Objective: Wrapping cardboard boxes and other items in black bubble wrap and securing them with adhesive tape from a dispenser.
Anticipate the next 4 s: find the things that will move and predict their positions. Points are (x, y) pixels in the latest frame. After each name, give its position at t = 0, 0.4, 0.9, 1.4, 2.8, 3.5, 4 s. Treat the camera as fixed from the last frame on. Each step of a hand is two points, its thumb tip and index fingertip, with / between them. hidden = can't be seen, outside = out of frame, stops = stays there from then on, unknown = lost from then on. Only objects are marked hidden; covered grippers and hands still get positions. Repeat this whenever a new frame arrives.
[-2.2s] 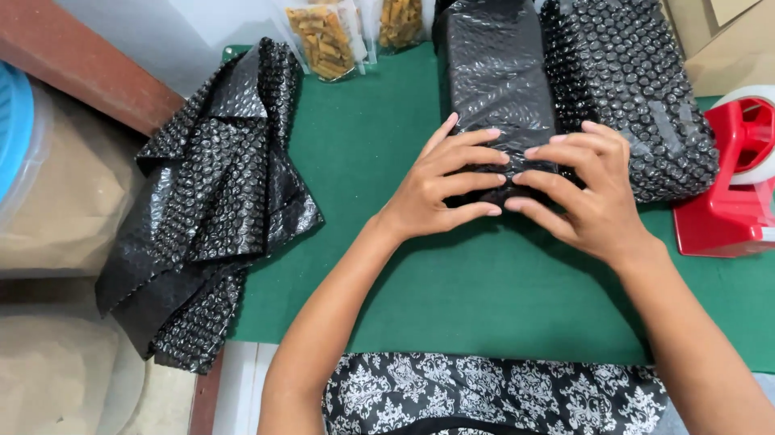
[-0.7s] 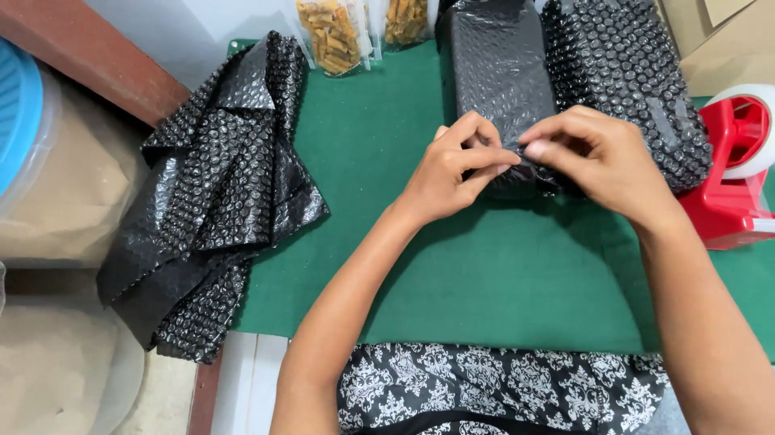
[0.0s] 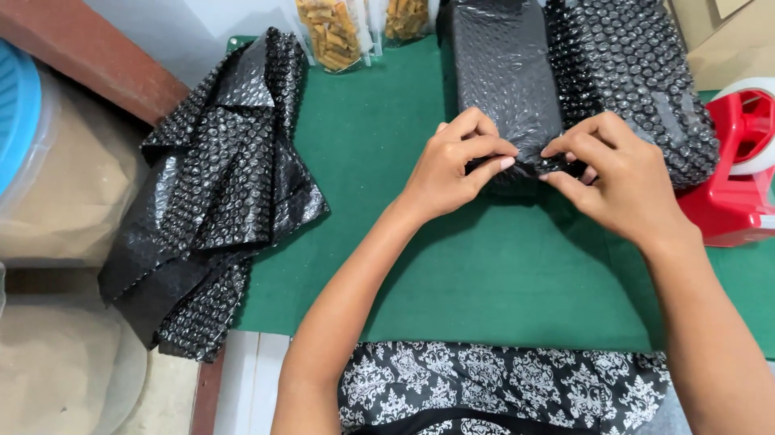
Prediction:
box wrapped in smooth-sided black bubble wrap: (504, 85) (502, 85) (503, 84) (503, 89) (514, 83) (546, 61) (546, 63)
left hand: (509, 160)/(515, 157) (509, 159)/(514, 155) (512, 157)/(515, 157) (512, 159)/(515, 157) (524, 153)/(512, 157) (531, 148)/(527, 153) (530, 149)/(527, 154)
right hand: (549, 172)/(547, 156) (571, 182)/(563, 153) (533, 193)/(547, 164) (544, 181)/(549, 145) (561, 169)/(578, 157) outside/(760, 193) outside/(770, 199)

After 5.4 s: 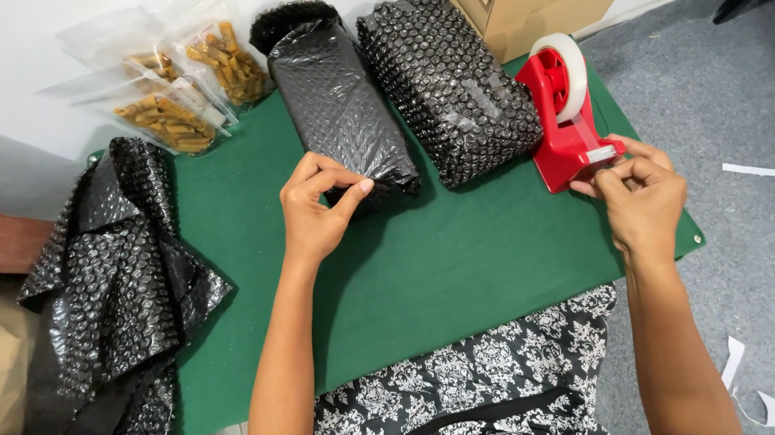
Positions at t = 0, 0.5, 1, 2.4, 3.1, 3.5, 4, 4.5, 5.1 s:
box wrapped in smooth-sided black bubble wrap: (340, 106) (329, 117) (318, 119) (317, 128) stops
piece of clear adhesive tape: (602, 172) (567, 192) (412, 168) (365, 172) (367, 178) (365, 168) (362, 175) (364, 171) (357, 168)
left hand: (368, 179)/(363, 184) (366, 183)/(362, 183) (365, 183)/(358, 188) (358, 182)/(352, 179) (359, 176)/(357, 182) (356, 182)/(352, 180) (365, 195)/(350, 181) stops
right hand: (605, 175)/(601, 184) (569, 192)/(570, 179) (411, 190)/(417, 144) (362, 191)/(370, 174) (372, 195)/(375, 186) (363, 186)/(372, 173) (362, 187)/(385, 143) (359, 183)/(379, 157) (351, 167)/(356, 159)

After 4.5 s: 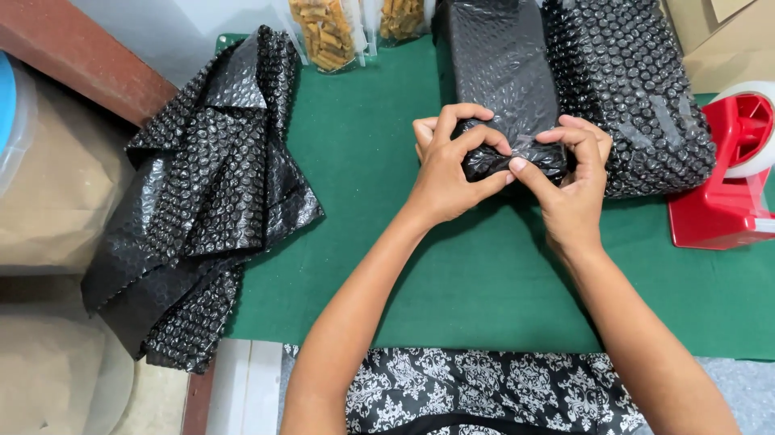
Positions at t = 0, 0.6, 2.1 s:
piece of clear adhesive tape: (523, 149) (520, 143) (517, 126)
left hand: (513, 177)/(506, 151) (514, 177)/(503, 150) (504, 157)/(511, 127)
right hand: (512, 159)/(546, 140) (514, 139)/(523, 133) (522, 125)/(537, 100)

